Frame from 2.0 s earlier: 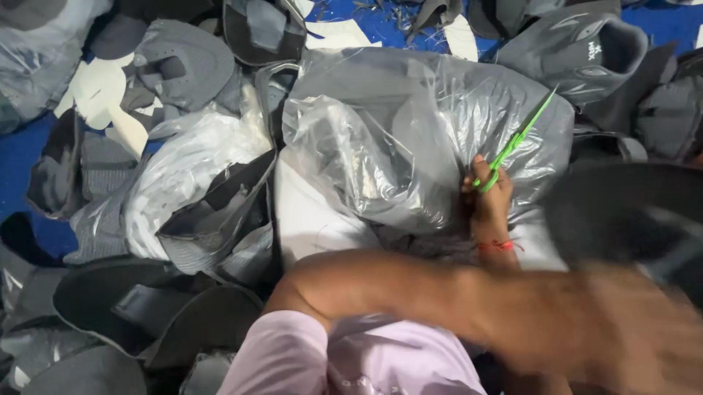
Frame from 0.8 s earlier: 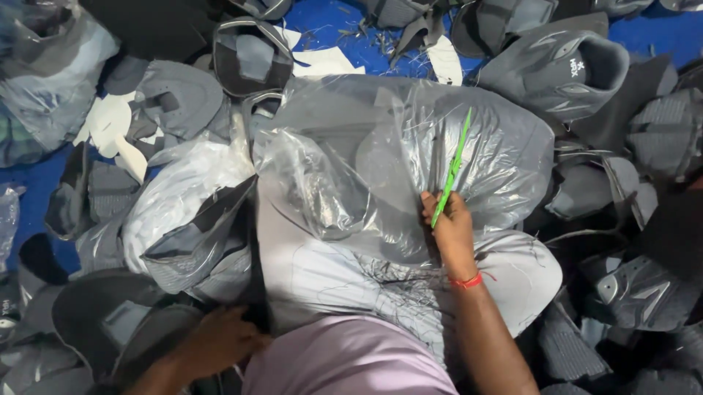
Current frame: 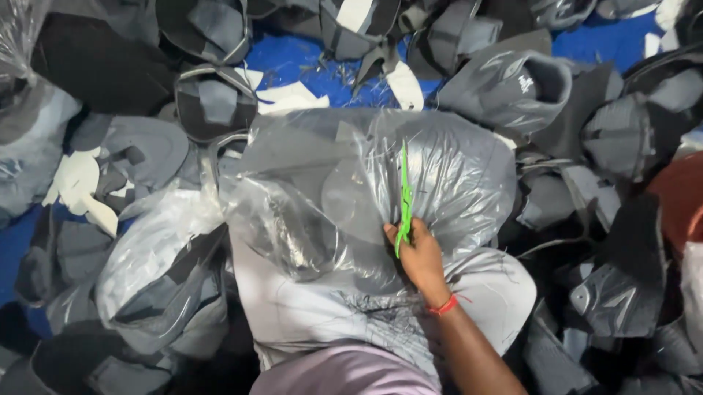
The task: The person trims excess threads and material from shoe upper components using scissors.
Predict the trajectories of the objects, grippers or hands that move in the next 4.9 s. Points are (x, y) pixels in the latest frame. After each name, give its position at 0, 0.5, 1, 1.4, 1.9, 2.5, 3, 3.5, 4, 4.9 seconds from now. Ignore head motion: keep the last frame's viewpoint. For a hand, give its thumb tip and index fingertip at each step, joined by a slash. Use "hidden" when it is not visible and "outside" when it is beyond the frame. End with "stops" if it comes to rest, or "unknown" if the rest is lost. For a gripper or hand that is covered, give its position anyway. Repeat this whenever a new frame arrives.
green scissors: (405, 202) (397, 204) (403, 208) (514, 97) (545, 97) (427, 190) (549, 191) (402, 105) (404, 164) (394, 182)
gray shoe upper with white logo: (509, 90) (509, 90) (509, 90) (495, 101) (518, 95) (343, 247) (162, 143) (388, 242) (305, 210) (293, 208)
right hand: (388, 227)/(402, 235) (384, 228)/(396, 235) (391, 233)/(404, 242) (497, 135)/(511, 131) (546, 140)/(551, 134) (401, 210)/(414, 204) (517, 174)/(509, 177) (390, 198)/(392, 187) (359, 210)/(370, 195) (359, 227)/(362, 205)

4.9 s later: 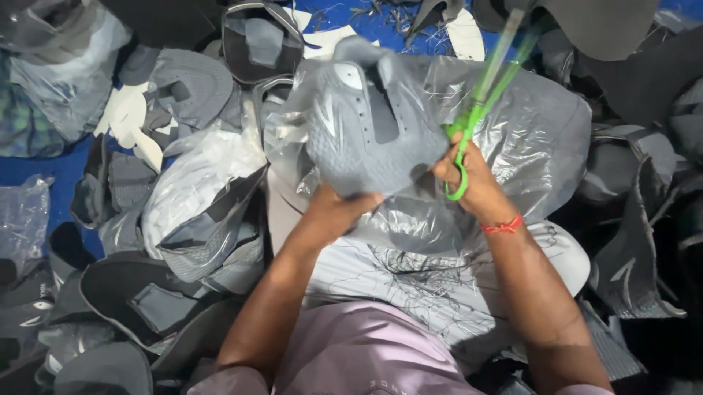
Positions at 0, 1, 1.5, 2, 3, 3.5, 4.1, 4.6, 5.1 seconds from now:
green scissors: (475, 115) (520, 111) (418, 142) (413, 143) (404, 147) (396, 150) (448, 117) (474, 104) (410, 165)
gray shoe upper with white logo: (371, 123) (384, 117) (282, 83) (295, 89) (280, 84) (283, 90) (330, 100) (359, 109) (313, 103)
left hand: (376, 191)/(374, 165) (359, 176)/(356, 154) (321, 148)/(312, 129) (335, 159)/(333, 149) (319, 140)/(317, 128) (324, 145)/(319, 126) (353, 157)/(342, 132) (355, 170)/(347, 140) (331, 154)/(327, 155)
right hand: (431, 162)/(435, 141) (443, 161)/(467, 143) (408, 174)/(449, 163) (403, 178)/(436, 167) (400, 173)/(442, 164) (391, 184)/(428, 169) (425, 158)/(445, 160) (453, 150)/(439, 146) (411, 210)/(415, 203)

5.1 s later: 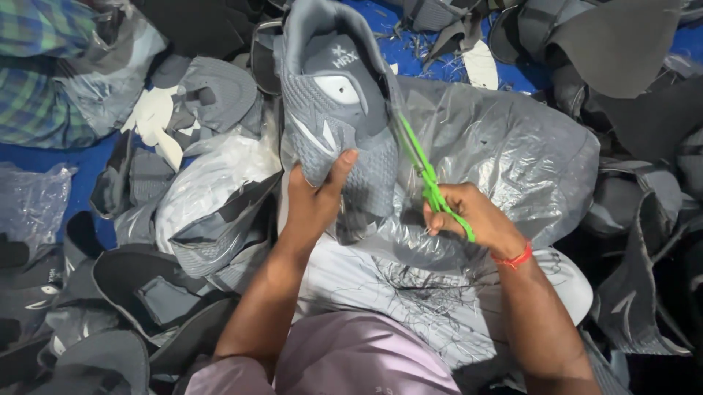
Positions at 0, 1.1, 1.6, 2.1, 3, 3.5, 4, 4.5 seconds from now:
green scissors: (426, 176) (425, 165) (454, 163) (422, 169) (428, 164) (555, 79) (542, 123) (531, 133)
gray shoe upper with white logo: (338, 110) (354, 120) (341, 115) (349, 120) (351, 114) (458, 158) (428, 148) (430, 163)
left hand: (351, 159)/(347, 160) (363, 171)/(360, 159) (351, 158)/(350, 160) (363, 169)/(360, 157) (362, 165)/(361, 158) (399, 187)/(398, 172) (386, 170)/(354, 131) (416, 188)/(402, 148)
right hand: (425, 220)/(428, 213) (427, 212)/(429, 216) (440, 202)/(442, 195) (429, 209)/(425, 220) (425, 214)/(434, 208) (505, 173)/(488, 166) (524, 155)/(488, 136) (463, 180)/(490, 185)

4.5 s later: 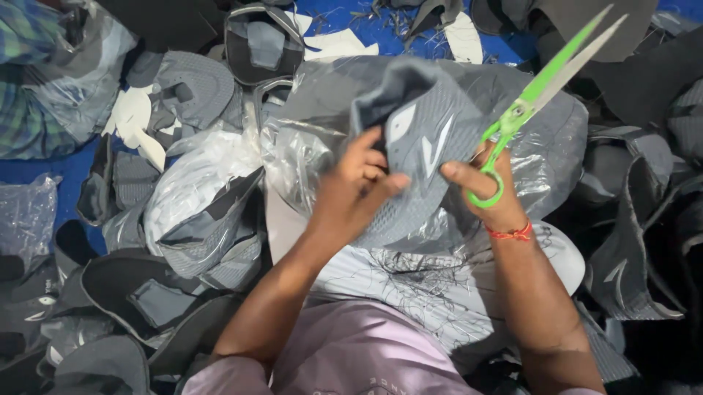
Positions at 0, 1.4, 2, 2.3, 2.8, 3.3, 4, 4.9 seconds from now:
green scissors: (518, 113) (414, 159) (414, 159) (411, 155) (408, 154) (409, 151) (470, 127) (403, 151)
gray shoe upper with white logo: (415, 151) (329, 123) (326, 121) (325, 121) (320, 120) (334, 124) (377, 154) (298, 73)
left hand: (401, 180)/(385, 138) (338, 145)/(313, 121) (336, 146)/(315, 133) (335, 142)/(314, 126) (336, 139)/(313, 111) (337, 140)/(320, 122) (329, 124)/(360, 121) (316, 138)/(314, 121)
right hand: (451, 166)/(480, 169) (397, 207)/(423, 186) (398, 211)/(425, 189) (397, 203)/(420, 189) (392, 208)/(417, 187) (398, 206)/(417, 198) (411, 188)/(403, 156) (396, 190)/(436, 177)

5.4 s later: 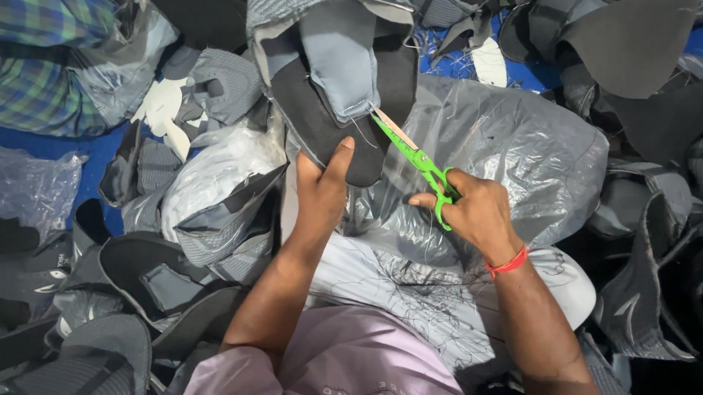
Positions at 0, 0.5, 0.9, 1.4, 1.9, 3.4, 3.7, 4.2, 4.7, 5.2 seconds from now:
green scissors: (422, 162) (422, 161) (416, 162) (412, 166) (411, 168) (535, 129) (562, 126) (514, 134) (580, 120) (545, 132)
gray shoe upper with white logo: (338, 79) (349, 87) (347, 91) (356, 100) (358, 104) (421, 141) (410, 146) (401, 137) (358, 122) (393, 134)
left hand: (348, 143)/(350, 134) (361, 150)/(362, 138) (343, 145)/(343, 133) (337, 146)/(335, 133) (338, 149)/(341, 134) (390, 179)/(391, 160) (373, 166)/(377, 153) (362, 163)/(365, 145) (333, 168)/(334, 151) (356, 171)/(355, 157)
right hand: (411, 203)/(449, 194) (410, 201)/(449, 193) (411, 202)/(451, 191) (408, 209)/(449, 193) (410, 206)/(446, 193) (472, 147)/(497, 145) (493, 145)/(511, 143) (461, 155)/(487, 149) (502, 144)/(516, 146) (481, 148)/(502, 146)

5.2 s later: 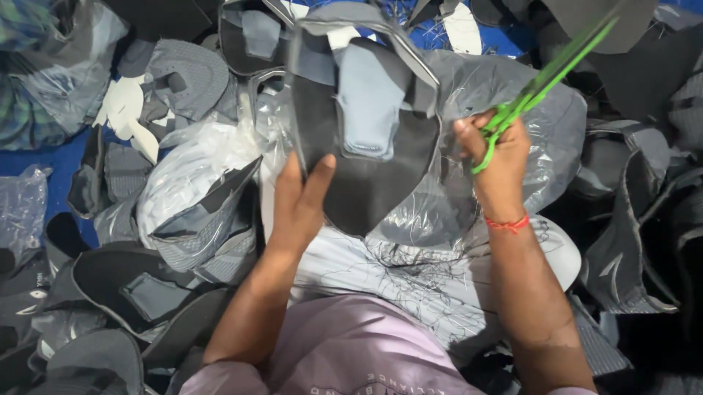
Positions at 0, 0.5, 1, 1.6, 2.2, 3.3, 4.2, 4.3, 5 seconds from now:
green scissors: (521, 104) (437, 135) (424, 132) (429, 123) (436, 114) (439, 105) (433, 115) (430, 115) (433, 122)
gray shoe upper with white logo: (365, 118) (287, 84) (296, 90) (293, 91) (326, 108) (355, 116) hidden hidden hidden
black-lined shoe upper with gray tongue: (256, 35) (256, 35) (256, 35) (256, 35) (256, 35) (256, 35) (256, 35) (256, 35) outside
left hand: (329, 160)/(328, 146) (295, 151)/(269, 131) (289, 158)/(275, 134) (281, 157)/(275, 136) (295, 159)/(298, 144) (326, 145)/(329, 119) (306, 22)/(300, 5) (250, 32)/(243, 32) (269, 43)/(264, 45)
right hand: (458, 126)/(479, 123) (417, 174)/(420, 159) (403, 187)/(419, 177) (408, 169)/(447, 163) (415, 160)/(461, 158) (429, 149)/(432, 158) (417, 147)/(430, 161) (416, 145)/(429, 161) (418, 150)/(428, 167)

